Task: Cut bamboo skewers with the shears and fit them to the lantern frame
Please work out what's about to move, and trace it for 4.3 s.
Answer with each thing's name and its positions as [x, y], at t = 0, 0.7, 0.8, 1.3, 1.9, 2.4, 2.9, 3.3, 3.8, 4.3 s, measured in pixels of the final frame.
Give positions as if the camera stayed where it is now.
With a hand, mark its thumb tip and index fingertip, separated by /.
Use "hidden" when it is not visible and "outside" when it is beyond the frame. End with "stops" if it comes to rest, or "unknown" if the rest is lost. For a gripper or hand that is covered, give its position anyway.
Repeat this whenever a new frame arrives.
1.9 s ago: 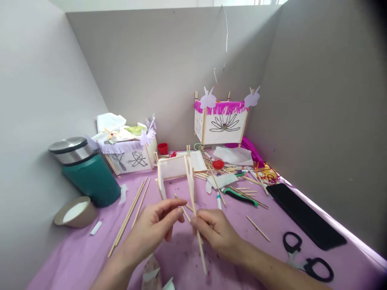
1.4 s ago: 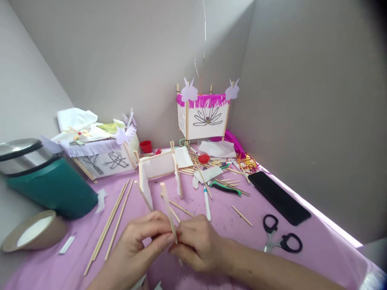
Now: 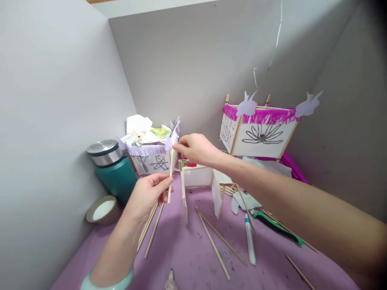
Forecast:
bamboo skewer: [171, 173] [177, 178] [177, 177] [179, 179] [180, 178] stops
left hand: [176, 178]/[174, 180] [180, 182]/[182, 186] [181, 183]/[183, 186] [183, 185]/[184, 184] [185, 188]/[185, 185] [185, 186]/[185, 184] [185, 181]/[185, 182] [182, 179]/[184, 181] [183, 173]/[180, 176] [184, 173]/[181, 174]
right hand: [176, 146]/[182, 156] [186, 166]/[186, 169] [186, 166]/[186, 169] [183, 166]/[187, 169] [183, 161]/[184, 164] [173, 159]/[182, 165] [175, 163]/[179, 167] [173, 163]/[180, 167] [176, 161]/[181, 165] [176, 161]/[184, 163]

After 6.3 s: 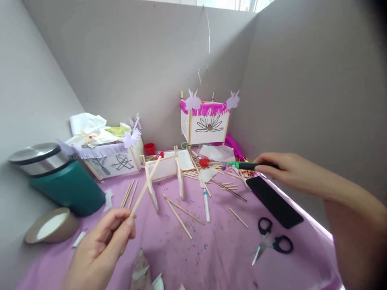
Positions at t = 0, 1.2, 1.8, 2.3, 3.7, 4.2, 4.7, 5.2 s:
bamboo skewer: hidden [152, 171] [171, 189] [176, 192] [166, 203] [171, 203] [174, 206] [174, 205]
green and black shears: [241, 165] [208, 191] [188, 223] [187, 221] [188, 219] [186, 222] stops
right hand: [252, 171]/[252, 173] [211, 222]/[198, 199] [184, 246]/[182, 211] [181, 244]/[181, 214] [184, 240]/[182, 230] [183, 244]/[180, 222] [185, 248]/[182, 218] [187, 250]/[180, 218]

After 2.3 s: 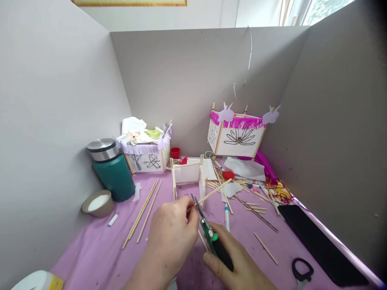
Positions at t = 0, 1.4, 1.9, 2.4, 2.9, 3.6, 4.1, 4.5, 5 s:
bamboo skewer: [203, 199] [190, 207] [195, 209] [197, 212] [198, 211] [195, 205] [203, 220] [198, 204] [205, 226]
short bamboo skewer piece: hidden hidden hidden hidden hidden hidden hidden [208, 205] [223, 229]
green and black shears: [209, 231] [210, 230] [207, 232] [210, 236] [209, 235] [249, 216] stops
left hand: [190, 208]/[196, 214] [169, 194]/[173, 188] [188, 216]/[190, 212] [192, 211]/[193, 224] [196, 214]/[197, 217] [189, 211]/[189, 213] [202, 222]/[200, 224] [197, 206]/[198, 211] [203, 194]/[208, 197]
right hand: [203, 253]/[202, 222] [205, 250]/[202, 239] [203, 254]/[200, 231] [206, 258]/[203, 227] [207, 262]/[202, 226] [244, 228]/[252, 210] [215, 224]/[213, 214] [217, 207]/[215, 222] [208, 227]/[205, 236]

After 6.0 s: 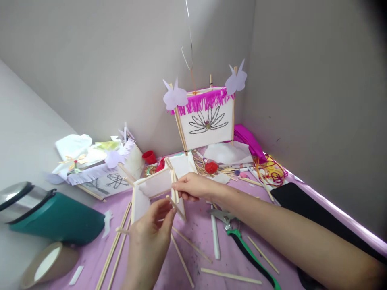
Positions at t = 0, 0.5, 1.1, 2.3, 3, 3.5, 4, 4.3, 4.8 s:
bamboo skewer: [175, 188] [174, 189] [175, 189] hidden hidden [198, 251] [210, 278] [212, 270] [182, 283]
short bamboo skewer piece: [231, 276] [231, 276] [231, 276] [231, 276] [231, 276] [231, 276] [231, 276] [216, 270] [191, 277]
left hand: [176, 209]/[171, 202] [176, 208]/[173, 204] [176, 206]/[177, 203] [135, 234]/[136, 241] [134, 232]/[138, 239] [120, 254]/[125, 254] outside outside outside/[166, 275]
right hand: [171, 186]/[179, 196] [170, 187]/[178, 196] [171, 188]/[178, 196] [180, 211]/[188, 218] [179, 211]/[187, 218] [212, 271]/[208, 274] outside [238, 275]/[235, 280] outside

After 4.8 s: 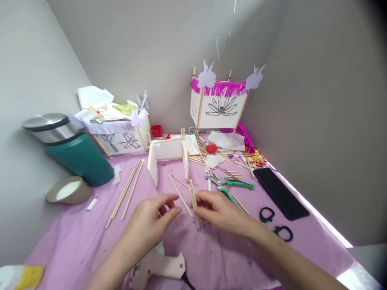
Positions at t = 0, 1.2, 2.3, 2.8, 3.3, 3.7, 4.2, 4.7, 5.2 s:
bamboo skewer: [193, 201] [167, 205] [167, 202] [165, 199] [165, 198] [165, 198] [168, 202] [167, 197] [166, 196]
short bamboo skewer piece: [195, 205] [170, 204] [169, 201] [168, 199] [168, 197] [167, 198] [169, 202] [169, 197] [169, 196]
green and black shears: [224, 185] [224, 185] [224, 185] [224, 185] [224, 185] [224, 185] [224, 185] [228, 181] [207, 202]
left hand: [179, 206]/[180, 199] [166, 194]/[167, 199] [168, 197]/[170, 193] [169, 196]/[172, 200] [170, 199]/[171, 198] [168, 199]/[171, 197] [169, 196]/[170, 194] [168, 191]/[169, 190] [169, 189]/[172, 189]
right hand: [199, 209]/[199, 215] [170, 207]/[170, 218] [167, 203]/[167, 210] [169, 203]/[165, 209] [166, 207]/[165, 208] [166, 206]/[164, 209] [207, 201]/[209, 184] [233, 195]/[226, 174] [225, 222]/[204, 201]

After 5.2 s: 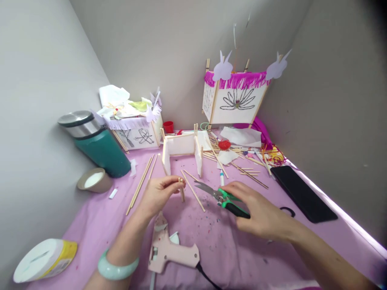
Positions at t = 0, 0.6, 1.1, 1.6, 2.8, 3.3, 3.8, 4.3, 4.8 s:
bamboo skewer: [181, 189] [160, 188] hidden hidden [147, 185] [144, 185] [145, 186] [147, 186] [164, 186]
short bamboo skewer piece: [183, 189] [161, 185] hidden hidden [147, 181] [144, 182] [145, 183] [147, 183] [166, 183]
green and black shears: [223, 197] [212, 210] [198, 213] [197, 206] [196, 202] [192, 205] [190, 206] [193, 207] [209, 195]
left hand: [184, 182]/[186, 183] [146, 188]/[147, 180] unknown
right hand: [241, 218]/[218, 196] [219, 233]/[204, 201] [205, 234]/[191, 206] [199, 225]/[191, 200] [198, 221]/[191, 196] [200, 223]/[191, 197] [199, 226]/[188, 201] [199, 226]/[189, 209] [207, 210]/[202, 193]

